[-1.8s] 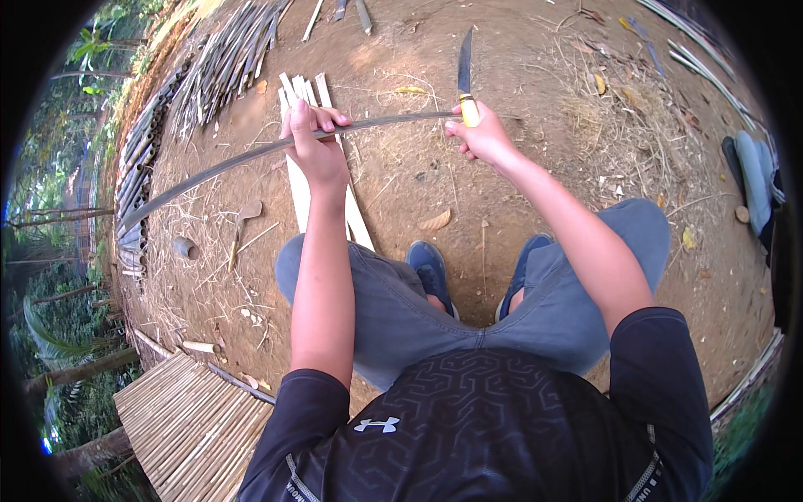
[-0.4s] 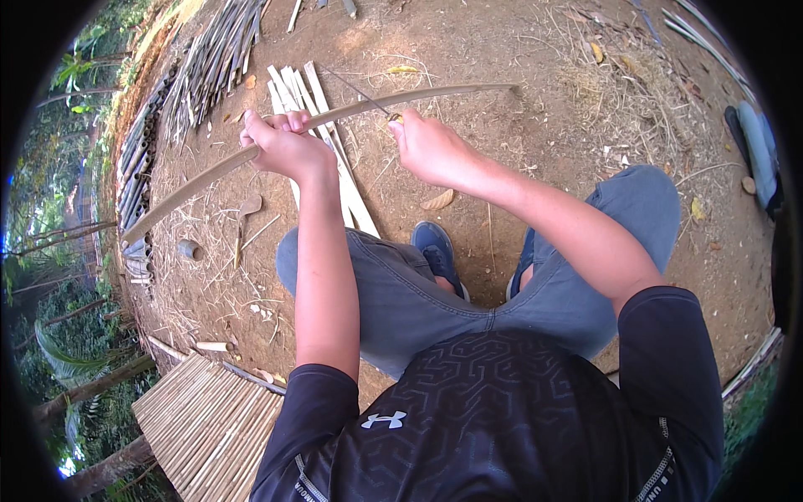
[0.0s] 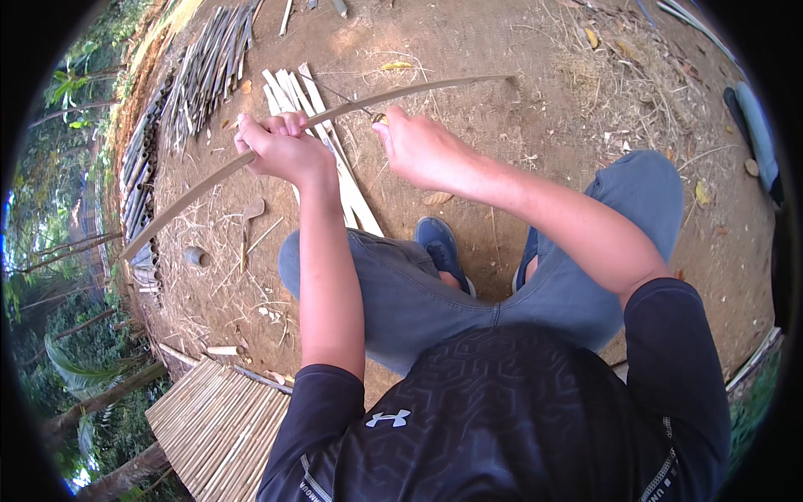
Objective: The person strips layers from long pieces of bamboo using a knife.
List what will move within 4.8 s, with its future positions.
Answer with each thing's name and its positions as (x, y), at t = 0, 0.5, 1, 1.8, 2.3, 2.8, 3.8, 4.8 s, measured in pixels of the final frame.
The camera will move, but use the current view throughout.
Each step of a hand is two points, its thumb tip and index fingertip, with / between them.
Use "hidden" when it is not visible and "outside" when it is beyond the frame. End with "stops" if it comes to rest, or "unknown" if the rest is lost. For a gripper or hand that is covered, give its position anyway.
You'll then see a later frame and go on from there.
long flat bamboo strip: (321, 118) (317, 115) (317, 116) (320, 118) (317, 121) (320, 116) (301, 125) (297, 121)
knife with yellow handle: (354, 103) (354, 100) (368, 102) (380, 101) (378, 105) (433, 87) (409, 86) (351, 97)
left hand: (242, 117)/(255, 131) (235, 119)/(250, 131) (238, 121)/(248, 134) (241, 118)/(256, 134) (239, 122)/(250, 138) (240, 118)/(251, 128) (175, 186)/(207, 174) (169, 217)/(216, 174)
right hand: (384, 124)/(401, 131) (379, 129)/(397, 137) (385, 132)/(402, 134) (399, 121)/(414, 132) (411, 128)/(424, 137) (439, 111)/(450, 121) (424, 105)/(440, 122) (373, 112)/(389, 121)

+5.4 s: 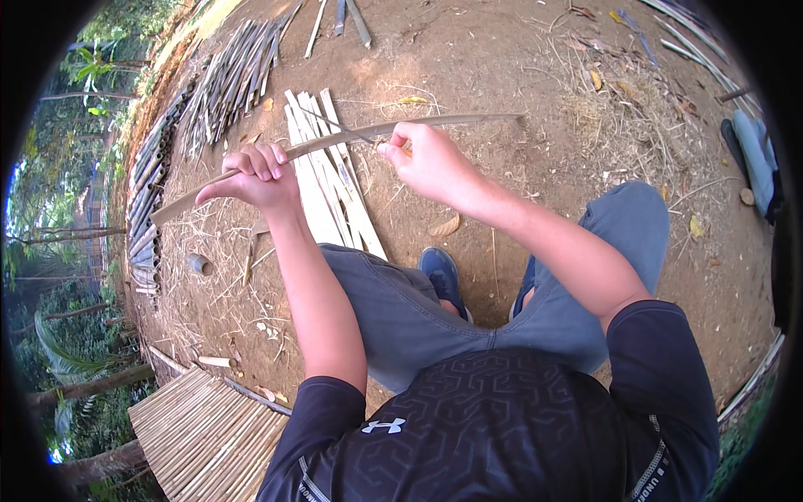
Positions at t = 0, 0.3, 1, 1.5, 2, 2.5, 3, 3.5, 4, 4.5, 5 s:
long flat bamboo strip: (329, 141) (328, 139) (331, 136) (326, 138) (330, 131) (302, 115) (294, 117) (315, 122) (308, 116) (311, 122) (322, 116)
knife with yellow handle: (356, 134) (363, 136) (348, 142) (338, 139) (367, 118) (424, 92) (420, 78) (402, 86) (396, 97) (387, 103) (394, 109)
left hand: (193, 212)/(244, 180) (194, 211)/(243, 179) (194, 205)/(243, 175) (195, 206)/(243, 175) (195, 205)/(252, 169) (194, 154)/(268, 123) (202, 135)/(282, 107) (200, 142)/(273, 125) (196, 152)/(266, 129) (191, 176)/(259, 144) (184, 174)/(247, 147)
right hand: (388, 145)/(401, 153) (398, 148)/(412, 157) (380, 154)/(396, 157) (368, 151)/(383, 157) (384, 137)/(400, 145) (440, 117)/(454, 128) (440, 109)/(449, 125) (422, 118)/(440, 126) (419, 129)/(436, 132) (421, 131)/(439, 136) (421, 137)/(437, 144)

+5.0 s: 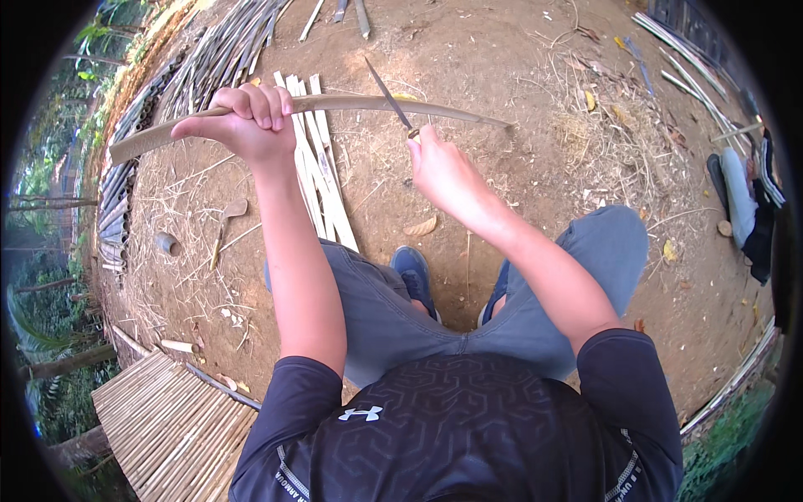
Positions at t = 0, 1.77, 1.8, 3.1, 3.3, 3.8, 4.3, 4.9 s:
long flat bamboo strip: (324, 102) (336, 113) (334, 113) (341, 117) (344, 115) (334, 115) (312, 130) (324, 138)
knife with yellow handle: (394, 104) (416, 110) (422, 109) (460, 124) (472, 128) (497, 94) (436, 144) (437, 153)
left hand: (169, 147)/(239, 124) (259, 103)/(312, 114) (262, 99)/(313, 112) (283, 93)/(307, 117) (283, 96)/(308, 120) (351, 81)/(360, 95) (273, 107)/(295, 109) (274, 116)/(291, 125)
right hand: (418, 136)/(432, 145) (443, 127)/(449, 131) (446, 126)/(451, 131) (469, 138)/(475, 149) (474, 146)/(481, 156) (506, 116)/(507, 129) (445, 169)/(445, 177) (435, 168)/(437, 179)

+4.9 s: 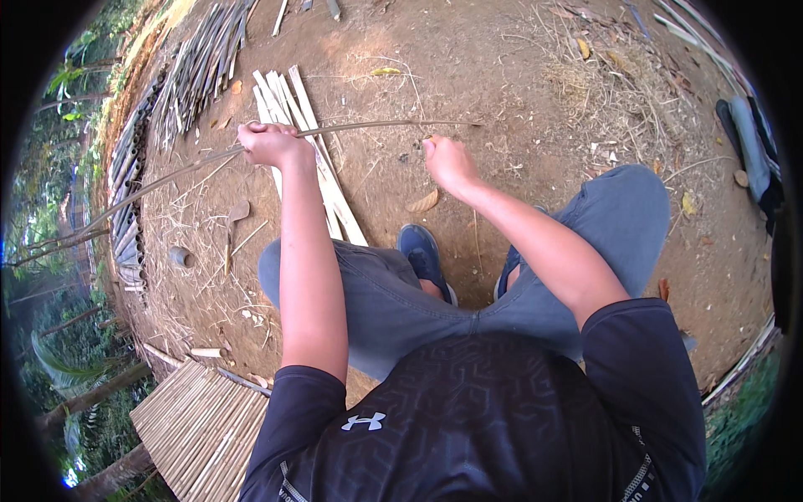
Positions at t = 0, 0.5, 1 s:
right hand: (423, 142)/(428, 153) (423, 148)/(427, 155) (442, 129)/(449, 141)

